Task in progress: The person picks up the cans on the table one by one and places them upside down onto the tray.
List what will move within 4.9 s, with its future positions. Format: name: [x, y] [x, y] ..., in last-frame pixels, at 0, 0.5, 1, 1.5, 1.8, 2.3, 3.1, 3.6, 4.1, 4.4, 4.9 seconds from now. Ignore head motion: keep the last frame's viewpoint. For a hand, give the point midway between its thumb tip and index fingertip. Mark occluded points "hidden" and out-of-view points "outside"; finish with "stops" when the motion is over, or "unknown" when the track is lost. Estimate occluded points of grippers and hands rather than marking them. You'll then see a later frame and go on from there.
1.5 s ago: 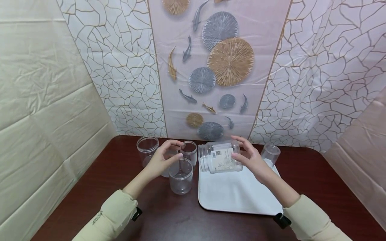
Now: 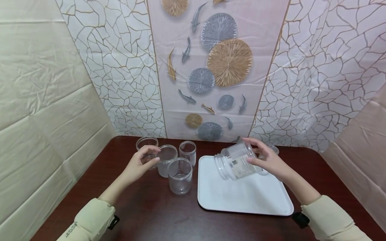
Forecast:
clear square plastic jar with label: [237, 162] [241, 166] [247, 167] [255, 169] [259, 172] [267, 174] [273, 181] [276, 183] stops
left hand: [164, 155] [163, 156] [160, 156] [156, 158] [155, 159] [154, 161] [152, 164] stops
right hand: [248, 148] [248, 155] [251, 157] [257, 162] [259, 164] [263, 169] [269, 175] [272, 177] stops

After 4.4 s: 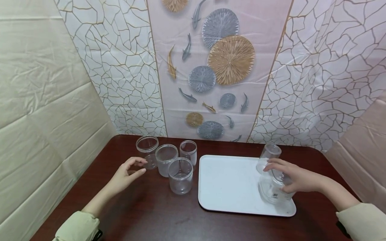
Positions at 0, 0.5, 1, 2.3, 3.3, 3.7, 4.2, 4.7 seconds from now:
left hand: [150, 166] [149, 166] [149, 166] [149, 161] [148, 151] [153, 148] [157, 142] [160, 134]
right hand: [276, 180] [276, 180] [276, 181] [272, 173] [270, 164] [265, 167] [259, 171] [253, 174]

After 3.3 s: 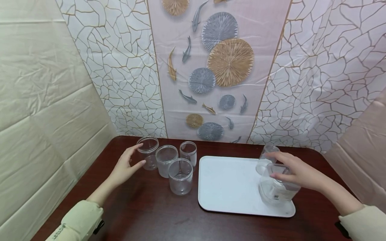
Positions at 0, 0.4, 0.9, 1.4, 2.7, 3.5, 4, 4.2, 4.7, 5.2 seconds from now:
tall clear cylindrical plastic jar: [149, 153] [149, 153] [149, 153] [149, 153] [149, 153] [148, 154] [146, 153] [146, 153] [143, 149] [142, 141]
left hand: [149, 152] [153, 149] [157, 143] [161, 135] [165, 140] [161, 147] [157, 147] [157, 147] [154, 143] [148, 136]
right hand: [269, 165] [264, 167] [258, 172] [252, 174] [244, 176] stops

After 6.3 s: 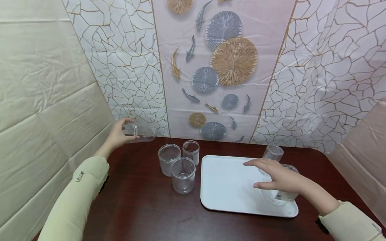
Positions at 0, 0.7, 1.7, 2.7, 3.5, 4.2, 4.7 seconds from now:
tall clear cylindrical plastic jar: [139, 130] [138, 129] [143, 130] [160, 132] [175, 130] [192, 129] [205, 135]
left hand: [140, 130] [135, 127] [137, 126] [152, 128] [166, 128] [181, 128] [193, 133]
right hand: [251, 173] [250, 171] [253, 159] [256, 149] [263, 142] [259, 138] [257, 137]

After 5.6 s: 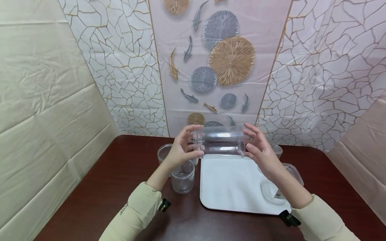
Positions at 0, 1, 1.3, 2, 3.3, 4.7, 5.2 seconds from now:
tall clear cylindrical plastic jar: [220, 141] [223, 149] [223, 151] [223, 152] [229, 150] [233, 149] [237, 149]
left hand: [205, 138] [210, 144] [210, 146] [206, 147] [179, 150] [162, 166] [161, 170]
right hand: [247, 132] [235, 139] [235, 141] [235, 142] [242, 138] [233, 140] [234, 139]

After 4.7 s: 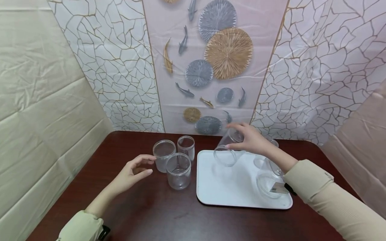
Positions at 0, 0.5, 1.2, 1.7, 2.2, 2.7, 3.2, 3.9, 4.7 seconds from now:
tall clear cylindrical plastic jar: [230, 145] [234, 145] [238, 146] [239, 148] [238, 149] [238, 150] stops
left hand: [158, 164] [157, 167] [155, 171] [157, 172] [158, 172] [157, 172] [159, 172] [158, 173] [162, 168]
right hand: [230, 136] [231, 135] [233, 137] [234, 140] [232, 143] [232, 144] [232, 146] [232, 143] [235, 135]

